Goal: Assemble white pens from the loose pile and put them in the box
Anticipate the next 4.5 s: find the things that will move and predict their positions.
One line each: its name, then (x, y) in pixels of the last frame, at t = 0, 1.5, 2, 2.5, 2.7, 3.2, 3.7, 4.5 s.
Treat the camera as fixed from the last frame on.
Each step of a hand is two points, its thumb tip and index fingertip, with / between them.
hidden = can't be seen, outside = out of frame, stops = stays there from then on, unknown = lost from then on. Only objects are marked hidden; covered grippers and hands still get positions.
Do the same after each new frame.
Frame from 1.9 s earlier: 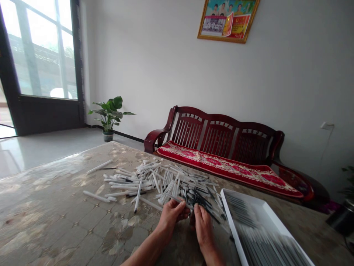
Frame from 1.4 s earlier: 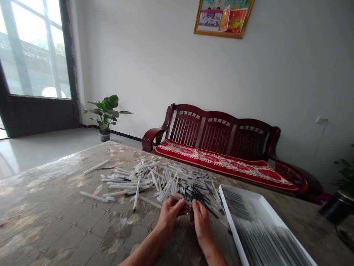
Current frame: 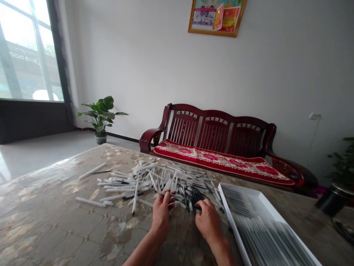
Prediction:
white pen: (170, 196) (181, 197) (181, 198) (180, 199) (180, 199) (181, 195) (185, 195) (235, 199)
left hand: (171, 190)/(170, 191) (178, 193)/(175, 195) (179, 194)/(176, 195) (179, 195)/(177, 197) (178, 195)/(177, 197) (177, 196)/(176, 194) (184, 202)/(183, 196) (187, 206)/(183, 201)
right hand: (203, 213)/(196, 207) (194, 201)/(193, 198) (193, 202)/(192, 199) (192, 201)/(190, 200) (190, 203)/(190, 202) (191, 199)/(190, 196) (191, 191)/(190, 194) (240, 193)/(243, 197)

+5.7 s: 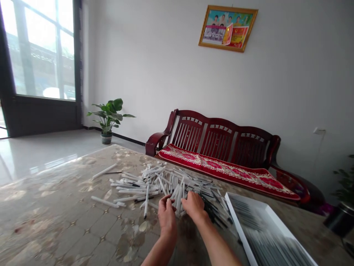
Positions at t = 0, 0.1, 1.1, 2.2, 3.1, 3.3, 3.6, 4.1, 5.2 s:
white pen: (183, 194) (183, 193) (176, 201) (178, 201) (181, 203) (185, 206) (187, 207) (188, 208) (190, 209)
left hand: (171, 198)/(170, 196) (173, 197)/(171, 196) (183, 199)/(182, 202) (186, 198)/(183, 201) (188, 202)/(187, 204) (192, 205)/(191, 207) (195, 207)/(192, 208) (197, 208)/(194, 210) (199, 210)/(196, 212)
right hand: (185, 200)/(186, 199) (185, 200)/(186, 199) (224, 216)/(220, 216) (210, 213)/(205, 213) (209, 216)/(203, 214) (205, 212)/(203, 211) (203, 214)/(203, 214) (204, 214)/(204, 215) (205, 212)/(202, 218)

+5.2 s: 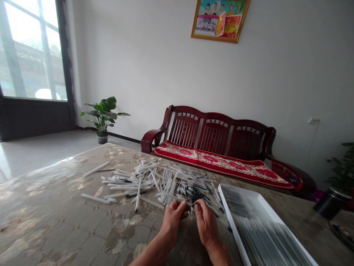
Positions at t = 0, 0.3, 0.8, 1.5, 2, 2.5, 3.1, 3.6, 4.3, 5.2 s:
white pen: (180, 202) (181, 202) (180, 201) (182, 203) (189, 224) (174, 197) (182, 198) (183, 200) (203, 197) (239, 199)
left hand: (188, 201)/(187, 204) (188, 201)/(187, 204) (189, 202)/(188, 205) (193, 205)/(190, 204) (193, 207)/(194, 219) (177, 192)/(176, 193) (180, 195)/(178, 196) (184, 198)/(182, 198) (190, 205)/(185, 197) (167, 194)/(166, 189)
right hand: (195, 204)/(193, 209) (195, 204)/(193, 212) (196, 203)/(194, 214) (198, 199)/(195, 214) (197, 199)/(195, 209) (195, 210)/(192, 205) (196, 201)/(196, 200) (193, 201)/(194, 203) (211, 201)/(207, 199) (246, 203)/(241, 201)

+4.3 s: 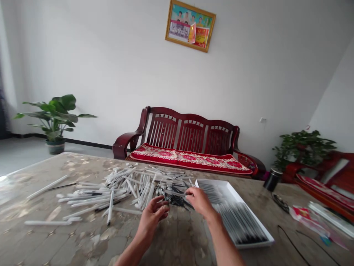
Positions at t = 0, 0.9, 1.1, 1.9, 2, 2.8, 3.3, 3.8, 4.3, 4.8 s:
white pen: (181, 194) (213, 190) hidden hidden hidden hidden hidden hidden hidden hidden
white pen: hidden hidden hidden (149, 193) (144, 196) (148, 200) (145, 201) (147, 201) (147, 201) (151, 203)
left hand: (168, 204)/(164, 198) (145, 198)/(143, 194) (135, 199)/(134, 194) (144, 195)/(145, 195) (148, 194)/(152, 197) (152, 197)/(149, 197) (152, 197)/(150, 198) (154, 198)/(151, 200) (149, 198)/(148, 200) (155, 200)/(153, 203)
right hand: (188, 196)/(185, 196) (217, 192)/(214, 191) (189, 192)/(185, 191) (158, 192)/(149, 194) (158, 194)/(147, 193) (180, 204)/(176, 202) (186, 208)/(183, 204) (189, 209)/(184, 205) (177, 201)/(175, 201) (174, 198)/(173, 198)

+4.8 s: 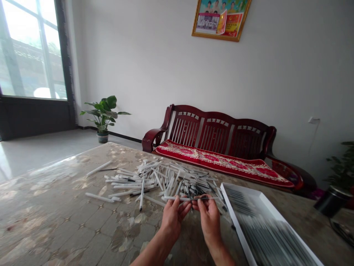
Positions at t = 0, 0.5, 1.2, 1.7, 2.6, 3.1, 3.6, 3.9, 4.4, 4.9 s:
white pen: (177, 198) (176, 195) (180, 199) (182, 200) (184, 202) (184, 201) (185, 202) (186, 202) (184, 201) (166, 193)
black pen tip: hidden (208, 208) (196, 203) (197, 204) (197, 207) hidden hidden hidden hidden hidden
left hand: (180, 196)/(179, 199) (177, 192)/(177, 194) (183, 196)/(181, 198) (185, 197)/(181, 199) (189, 199)/(185, 201) (188, 198)/(184, 201) (189, 199)/(185, 201) (190, 199)/(186, 202) (189, 199)/(185, 201) (166, 189)/(166, 192)
right hand: (200, 198)/(199, 198) (208, 209)/(204, 207) (197, 203)/(196, 202) (198, 206)/(197, 203) (200, 203)/(196, 199) (198, 204)/(197, 212) (198, 204)/(197, 214) (199, 203)/(198, 215) (198, 200)/(195, 214) (193, 205)/(191, 204)

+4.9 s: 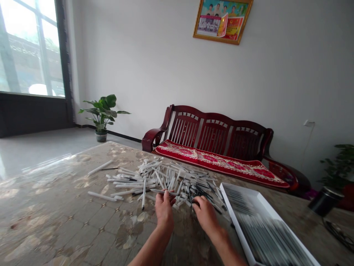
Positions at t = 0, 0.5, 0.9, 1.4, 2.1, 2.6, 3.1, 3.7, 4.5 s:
white pen: (167, 193) (167, 193) (179, 185) (196, 202) (201, 209) (208, 217) (247, 205) (243, 203) hidden
left hand: (168, 189)/(167, 191) (171, 189)/(170, 192) (184, 193)/(185, 194) (192, 204)/(196, 201) (196, 210)/(199, 209) (199, 217)/(203, 218) (185, 202)/(188, 192) (176, 194)/(176, 190) (162, 192)/(163, 188)
right hand: (194, 204)/(191, 203) (193, 198)/(191, 198) (198, 194)/(197, 192) (208, 196)/(206, 189) (214, 212)/(205, 209) (213, 222)/(207, 217) (254, 209)/(249, 205) (251, 207)/(245, 204) (180, 190)/(178, 193)

